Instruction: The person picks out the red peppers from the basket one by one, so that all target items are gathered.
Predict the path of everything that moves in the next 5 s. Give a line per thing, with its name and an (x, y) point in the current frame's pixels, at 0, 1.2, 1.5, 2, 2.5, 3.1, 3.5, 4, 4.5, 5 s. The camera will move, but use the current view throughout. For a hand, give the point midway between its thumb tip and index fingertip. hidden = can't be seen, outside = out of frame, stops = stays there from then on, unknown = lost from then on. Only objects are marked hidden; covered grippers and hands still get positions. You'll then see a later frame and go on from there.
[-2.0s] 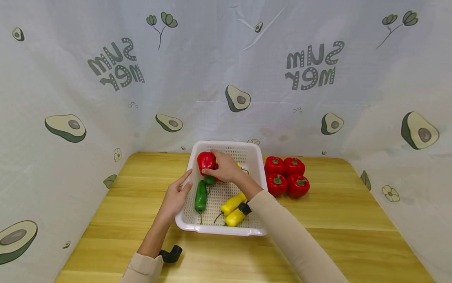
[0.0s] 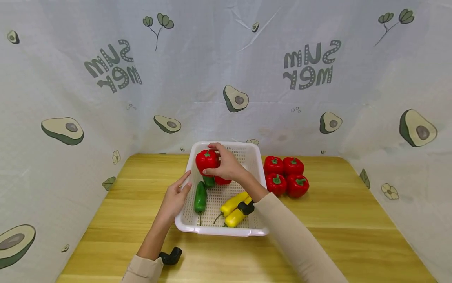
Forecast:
red bell pepper: (208, 162) (234, 170) (248, 174) (271, 180) (290, 188) (286, 201) stops
right hand: (214, 160) (242, 169) (256, 172) (280, 178) (297, 187) (296, 200) (292, 204) (294, 203) (299, 195) (291, 174)

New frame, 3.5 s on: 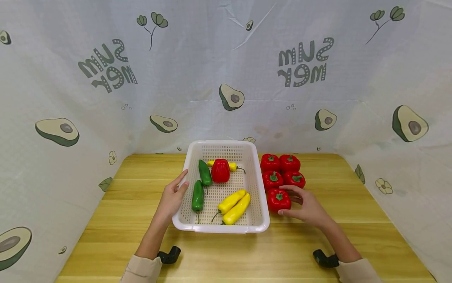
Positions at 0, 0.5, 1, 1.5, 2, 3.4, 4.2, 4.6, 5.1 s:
right hand: (288, 201) (291, 200) (295, 192) (287, 171) (258, 154) (222, 169) (229, 173) stops

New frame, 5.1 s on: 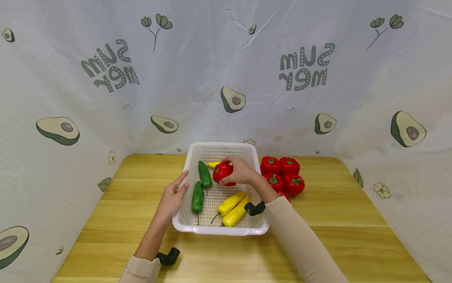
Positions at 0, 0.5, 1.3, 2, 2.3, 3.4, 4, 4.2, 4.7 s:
red bell pepper: (224, 174) (222, 173) (248, 171) (283, 174) (297, 180) (304, 201) stops
right hand: (228, 173) (227, 172) (255, 170) (291, 173) (305, 175) (311, 198) stops

